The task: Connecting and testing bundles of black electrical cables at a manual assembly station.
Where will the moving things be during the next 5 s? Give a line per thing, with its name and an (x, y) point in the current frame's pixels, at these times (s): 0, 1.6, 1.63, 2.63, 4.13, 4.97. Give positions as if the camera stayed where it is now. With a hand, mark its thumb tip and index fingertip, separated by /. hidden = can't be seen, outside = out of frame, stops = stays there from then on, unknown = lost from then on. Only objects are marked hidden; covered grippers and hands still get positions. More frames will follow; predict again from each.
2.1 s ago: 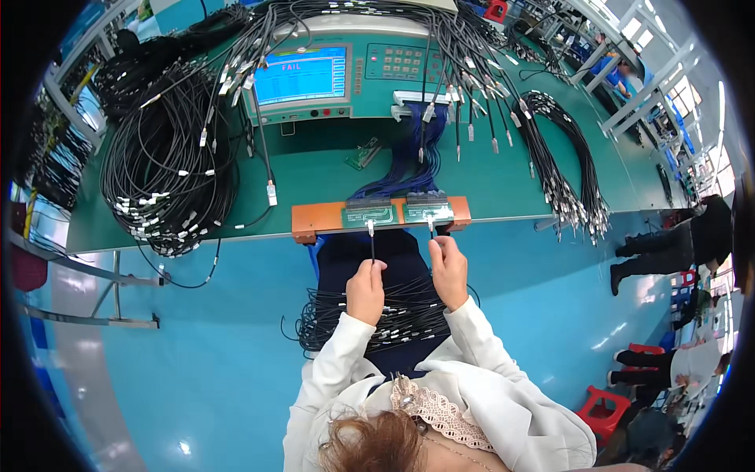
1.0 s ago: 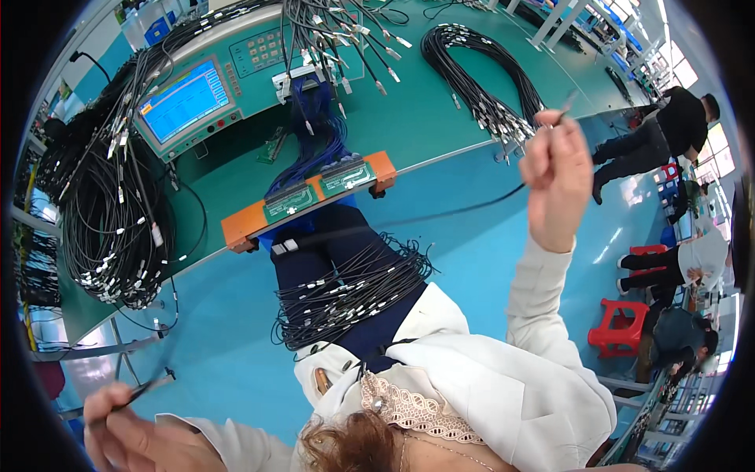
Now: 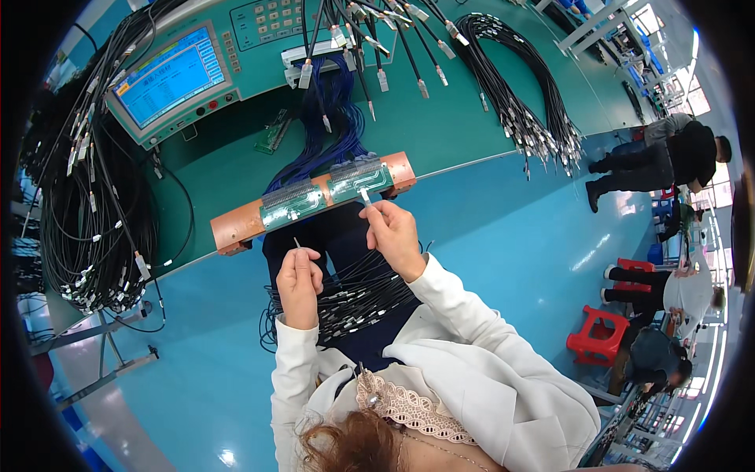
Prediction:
black cable with silver connectors: (348, 304) (356, 307) (356, 307) (356, 296) (377, 315) hidden
black cable with silver connectors: (147, 330) (147, 330) (147, 330) (147, 330) (300, 382) (369, 345)
left hand: (301, 252)/(317, 260) (300, 232)/(312, 240) (300, 232)/(312, 240) (302, 224)/(318, 233) (144, 423)/(147, 419) (289, 327)/(290, 320)
right hand: (368, 208)/(362, 216) (369, 202)/(361, 215) (369, 203)/(361, 215) (371, 199)/(362, 210) (512, 230)/(490, 229) (430, 237)/(433, 238)

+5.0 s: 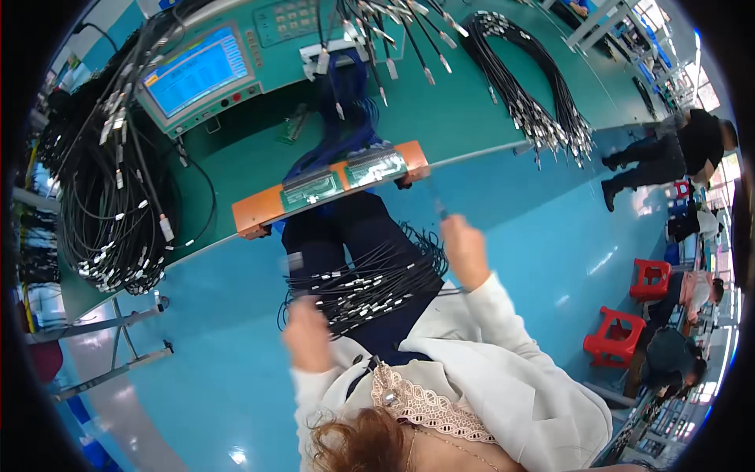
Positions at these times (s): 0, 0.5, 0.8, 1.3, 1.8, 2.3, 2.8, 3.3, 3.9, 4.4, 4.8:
black cable with silver connectors: (383, 330) (369, 299) (375, 296) (374, 292) (376, 293) (373, 292) (372, 291) (373, 291) (370, 285) (346, 308) (346, 308)
left hand: (304, 312)/(305, 305) (188, 334)/(199, 327) (318, 249)/(329, 255) (328, 235)/(341, 238) unknown
right hand: (444, 225)/(448, 227) (533, 178)/(528, 166) (404, 211)/(394, 212) (392, 200)/(382, 206) (395, 204)/(385, 209) (389, 195)/(379, 205) (389, 195)/(381, 205) (389, 193)/(380, 205) (386, 193)/(379, 207) (429, 201)/(422, 206) (362, 257)/(358, 264)

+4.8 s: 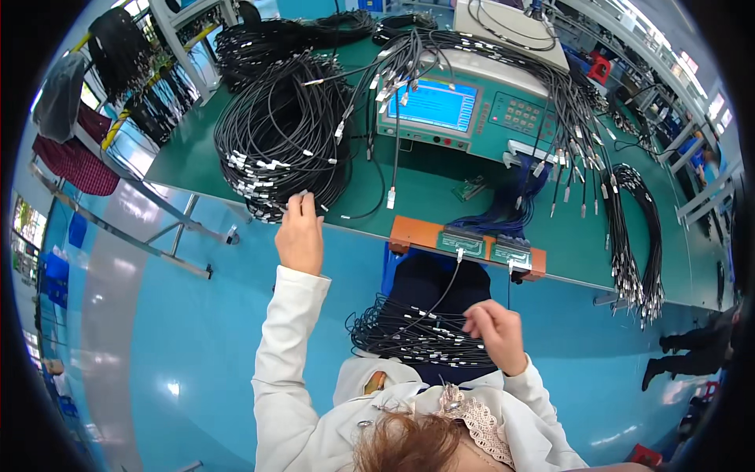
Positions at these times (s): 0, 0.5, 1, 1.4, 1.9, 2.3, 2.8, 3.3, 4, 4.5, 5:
black cable with silver connectors: (431, 336) (431, 336) (431, 336) (431, 336) (431, 336) (431, 336) (449, 348) (429, 367) hidden hidden hidden
black cable with silver connectors: hidden hidden (329, 187) (372, 320) (415, 357) (439, 376) (455, 386) (453, 357) (462, 372) (468, 365) (466, 364)
left hand: (319, 217)/(311, 195) (338, 169)/(337, 165) (364, 222)/(372, 212) (317, 200)/(320, 190) (236, 250)/(250, 260) (288, 303)/(292, 311) (444, 286)/(441, 289) (235, 293)/(241, 297) (452, 283)/(455, 293) (456, 280)/(460, 290) (453, 278)/(459, 287)
right hand: (477, 312)/(469, 316) (404, 302)/(399, 308) (405, 191)/(387, 196) (433, 337)/(418, 347) (556, 368)/(542, 378) (638, 342)/(630, 331) (506, 287)/(498, 295) (616, 340)/(611, 336) (503, 295)/(497, 290) (508, 283)/(496, 284) (507, 278)/(497, 282)

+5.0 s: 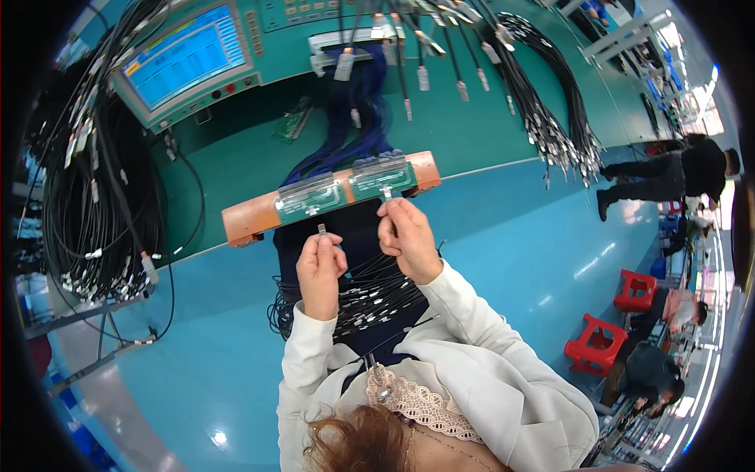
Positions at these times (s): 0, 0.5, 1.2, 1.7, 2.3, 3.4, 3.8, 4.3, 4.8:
black cable with silver connectors: (389, 336) (382, 339) (374, 328) (354, 385) (354, 385) (380, 331) (381, 381) (406, 390) (368, 371)
black cable with silver connectors: (147, 342) (147, 342) (147, 342) (147, 342) (271, 403) (401, 350) (370, 431) (432, 423) (357, 384)
left hand: (326, 238)/(339, 242) (322, 226)/(337, 229) (315, 223)/(329, 226) (176, 324)/(173, 332) (179, 428)/(188, 423) (348, 278)/(359, 288) (370, 336)/(397, 319) (131, 390)/(110, 364) (184, 322)/(168, 307)
right hand: (394, 202)/(383, 212) (396, 200)/(386, 211) (389, 197)/(378, 208) (440, 219)/(428, 221) (281, 244)/(271, 263) (394, 256)/(391, 265) (406, 296)/(381, 264) (618, 214)/(597, 211) (453, 212)/(438, 220)

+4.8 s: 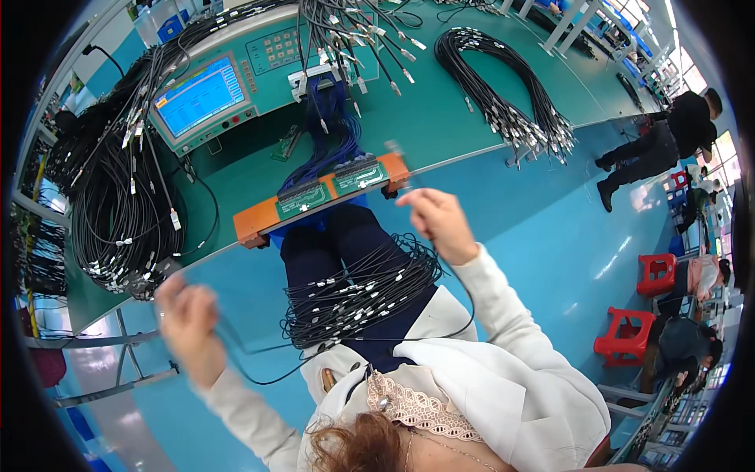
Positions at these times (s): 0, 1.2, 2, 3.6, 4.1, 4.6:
black cable with silver connectors: (354, 339) (359, 312) (360, 308) (350, 299) stops
black cable with silver connectors: (342, 348) (419, 305) (421, 305) (361, 311) (367, 319) (390, 328)
left hand: (192, 295)/(181, 284) (310, 233)/(317, 232) unknown
right hand: (417, 193)/(407, 203) (369, 198)/(362, 212) (372, 196)/(365, 211) (457, 188)/(445, 187) (429, 195)/(422, 199) (401, 209)/(402, 213)

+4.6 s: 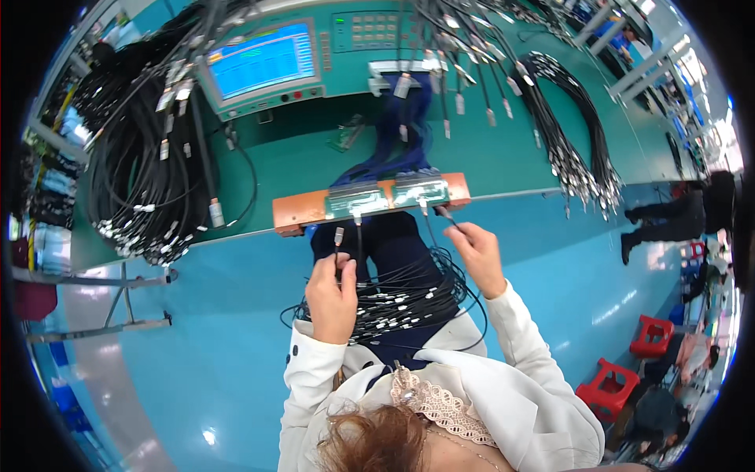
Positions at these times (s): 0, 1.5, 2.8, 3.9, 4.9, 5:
black cable with silver connectors: (419, 352) (396, 317) (392, 319) (340, 340) stops
black cable with silver connectors: hidden hidden hidden hidden (307, 387) (338, 373)
left hand: (351, 263)/(344, 260) (359, 245)/(373, 252) (358, 232)/(370, 234) (268, 237)/(261, 233) (131, 403)/(131, 389) (115, 384)/(115, 370)
right hand: (452, 232)/(451, 235) (431, 226)/(423, 234) unknown

